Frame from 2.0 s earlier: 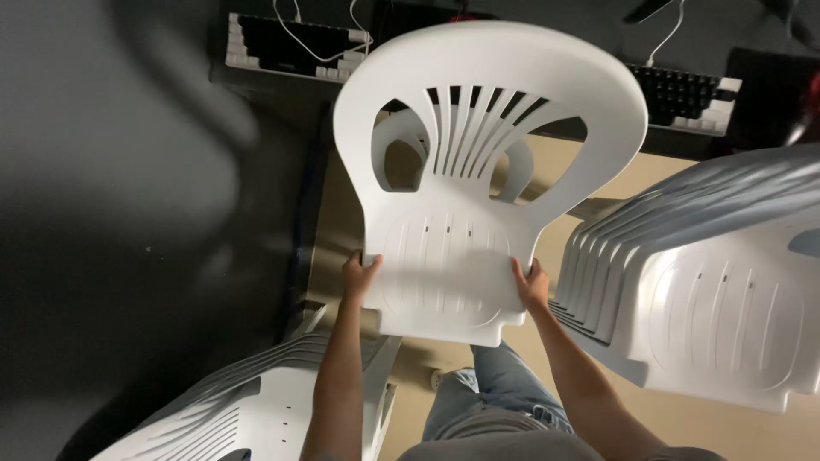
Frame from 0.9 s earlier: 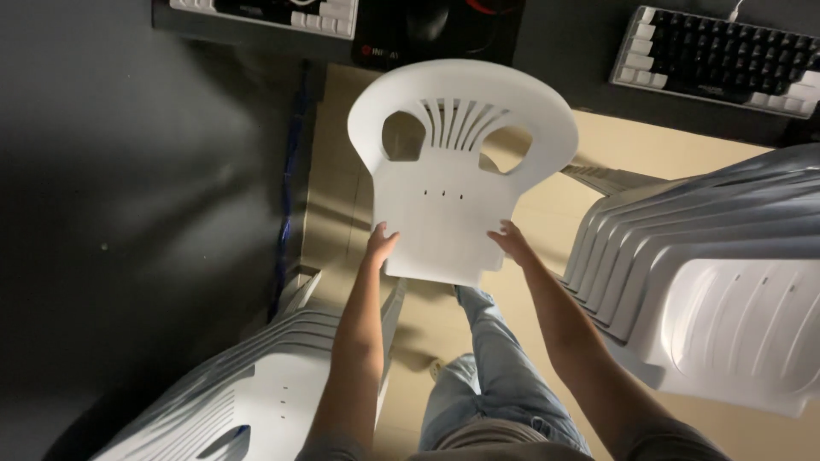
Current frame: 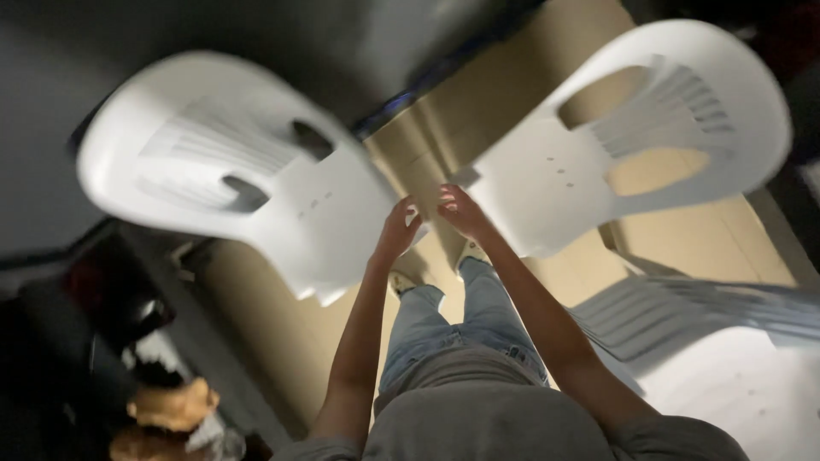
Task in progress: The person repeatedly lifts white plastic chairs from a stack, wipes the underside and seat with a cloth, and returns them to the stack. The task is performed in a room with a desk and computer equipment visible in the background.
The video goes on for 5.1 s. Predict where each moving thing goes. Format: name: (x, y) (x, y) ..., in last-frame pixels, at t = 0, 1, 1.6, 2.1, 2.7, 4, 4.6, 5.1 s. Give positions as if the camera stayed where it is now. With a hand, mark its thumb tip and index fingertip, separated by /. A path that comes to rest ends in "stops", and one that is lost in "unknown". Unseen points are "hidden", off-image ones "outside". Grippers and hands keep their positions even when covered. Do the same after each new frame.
tan cleaning cloth: (173, 405) (173, 405) (115, 409) (231, 267) (125, 61) (143, 96) (167, 162) (222, 156)
left hand: (420, 218)/(413, 197) (149, 402)/(124, 415) (117, 404)/(83, 407) (167, 293)/(157, 276) (56, 113)/(25, 80) outside/(3, 118) (25, 201)/(46, 173) (174, 186)/(168, 176)
right hand: (435, 208)/(440, 188) (204, 386)/(188, 365) (169, 367)/(164, 353) (241, 259)/(239, 248) (142, 15)/outside (120, 121)/(95, 84) (158, 191)/(135, 180) (193, 175)/(205, 148)

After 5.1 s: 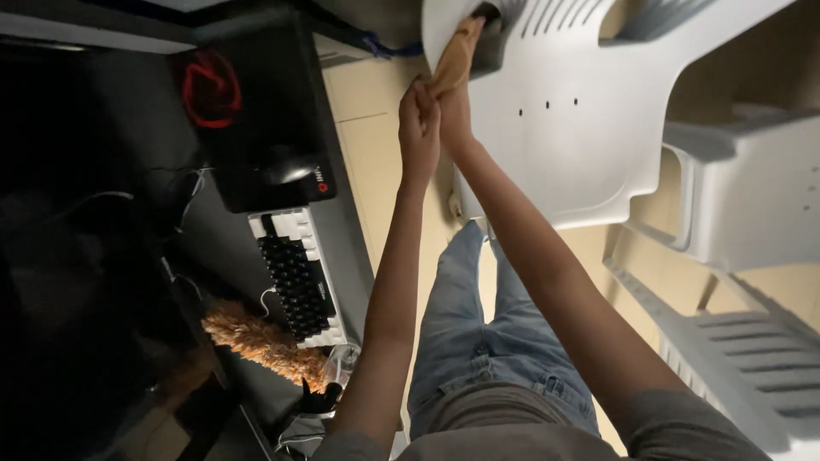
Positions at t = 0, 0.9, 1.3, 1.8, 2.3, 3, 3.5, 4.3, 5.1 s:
tan cleaning cloth: (452, 61) (546, 78) (510, 173) (522, 113) (571, 171) (621, 45) (627, 76) outside outside
left hand: (433, 101)/(419, 79) (487, 143)/(467, 120) (483, 157)/(457, 137) (492, 183)/(475, 159) (533, 195)/(529, 162) (583, 171)/(576, 135) (573, 139)/(569, 106) (569, 43)/outside outside
right hand: (424, 80)/(452, 49) (524, 61)/(546, 33) (479, 182)/(468, 155) (502, 112)/(515, 82) (557, 189)/(549, 166) (602, 62)/(605, 27) (630, 108)/(602, 66) outside outside

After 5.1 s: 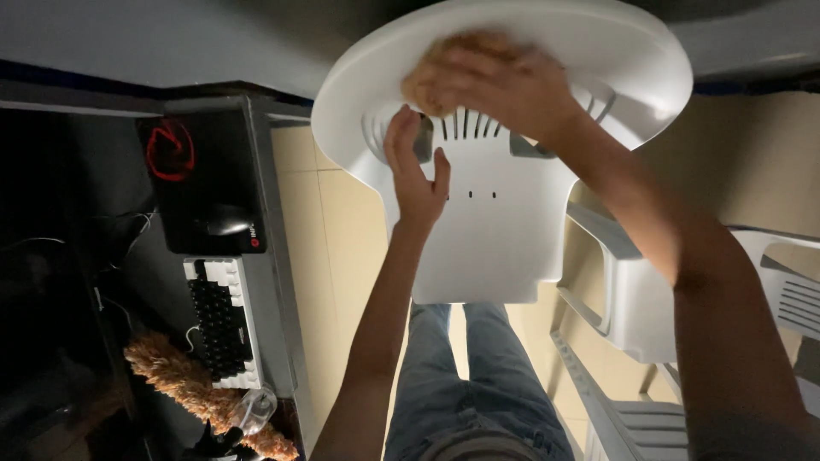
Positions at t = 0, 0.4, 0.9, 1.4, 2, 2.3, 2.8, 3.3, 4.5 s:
tan cleaning cloth: (468, 70) (478, 128) (494, 126) (548, 47) (685, 129) (665, 165) (609, 201) (475, 237) (252, 331)
left hand: (437, 149)/(413, 116) (449, 162)/(424, 131) (471, 177)/(453, 144) (563, 125)/(519, 69) (648, 187)/(656, 128) (617, 216)/(630, 167) (554, 249)/(547, 221) (497, 263)/(470, 237) (356, 278)/(338, 260)
right hand: (452, 104)/(426, 79) (467, 145)/(440, 137) (467, 149)/(444, 139) (534, 71)/(502, 45) (644, 141)/(643, 108) (629, 175)/(631, 150) (592, 202)/(579, 182) (482, 245)/(474, 226) (362, 271)/(354, 248)

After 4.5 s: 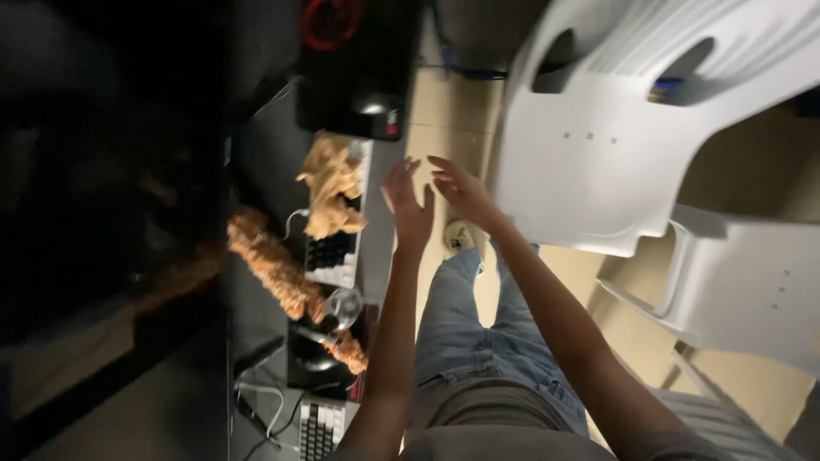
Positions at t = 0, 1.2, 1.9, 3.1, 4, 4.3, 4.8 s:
white plastic chair: (602, 105) (550, 119) (545, 123) (559, 106) (711, 157) (749, 203) (791, 278)
left hand: (427, 186)/(417, 162) (479, 190)/(451, 169) (472, 181)/(456, 178) (468, 175)/(453, 172) (544, 208)/(528, 192) (589, 213)/(577, 193) (651, 262)/(642, 229)
right hand: (435, 182)/(430, 159) (595, 196)/(628, 185) (606, 187)/(611, 192) (632, 183)/(629, 191) (746, 289)/(712, 282) (745, 334)/(714, 325) (754, 391)/(722, 378)

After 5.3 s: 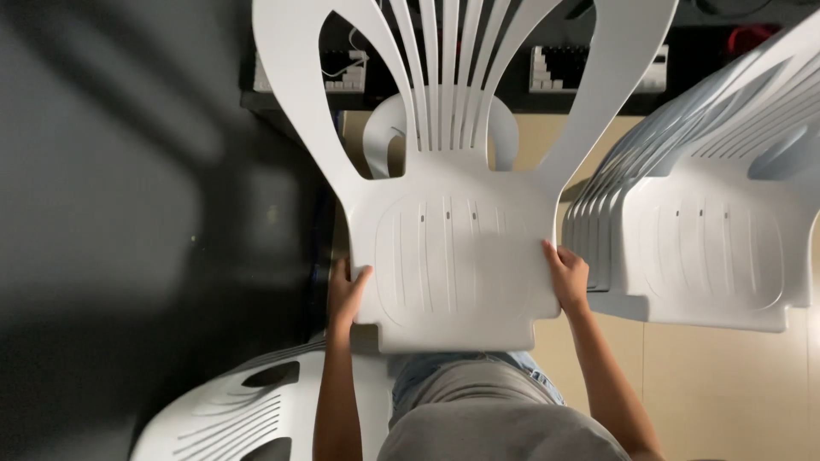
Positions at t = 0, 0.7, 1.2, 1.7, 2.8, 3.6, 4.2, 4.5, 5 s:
white plastic chair: (447, 181) (422, 211) (405, 232) (406, 240) (617, 124) stops
tan cleaning cloth: (145, 448) (145, 448) (145, 448) (145, 448) (145, 448) (145, 448) (145, 448) (145, 448) outside
left hand: (370, 268)/(356, 256) (357, 281)/(349, 271) (358, 291)/(341, 285) (366, 305)/(352, 298) (358, 321)/(355, 312) (462, 321)/(462, 310) (344, 417)/(333, 410) outside outside
right hand: (544, 244)/(549, 259) (497, 261)/(507, 277) (471, 265)/(481, 276) (476, 276)/(481, 282) (381, 302)/(381, 286) (500, 316)/(492, 290) (379, 383)/(364, 366) (319, 427)/(308, 412) outside/(256, 450)

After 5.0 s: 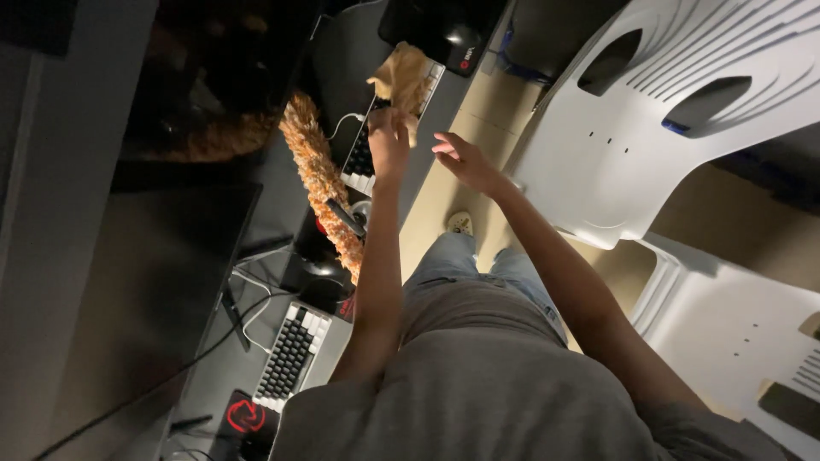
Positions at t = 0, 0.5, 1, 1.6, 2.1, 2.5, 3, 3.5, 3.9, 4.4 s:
tan cleaning cloth: (402, 83) (518, 146) (651, 153) outside (694, 11) outside outside (575, 63) (565, 116) (611, 116)
left hand: (401, 123)/(401, 114) (492, 108)/(495, 98) (598, 144)/(610, 125) outside outside outside outside (568, 36)/(564, 31) (544, 110)/(537, 98) (539, 107)/(534, 99)
right hand: (438, 154)/(437, 133) (531, 142)/(531, 128) (682, 159)/(678, 149) outside (645, 24)/(653, 22) (693, 20)/outside (617, 18)/outside (533, 79)/(547, 65) (527, 117)/(548, 101) (581, 120)/(610, 107)

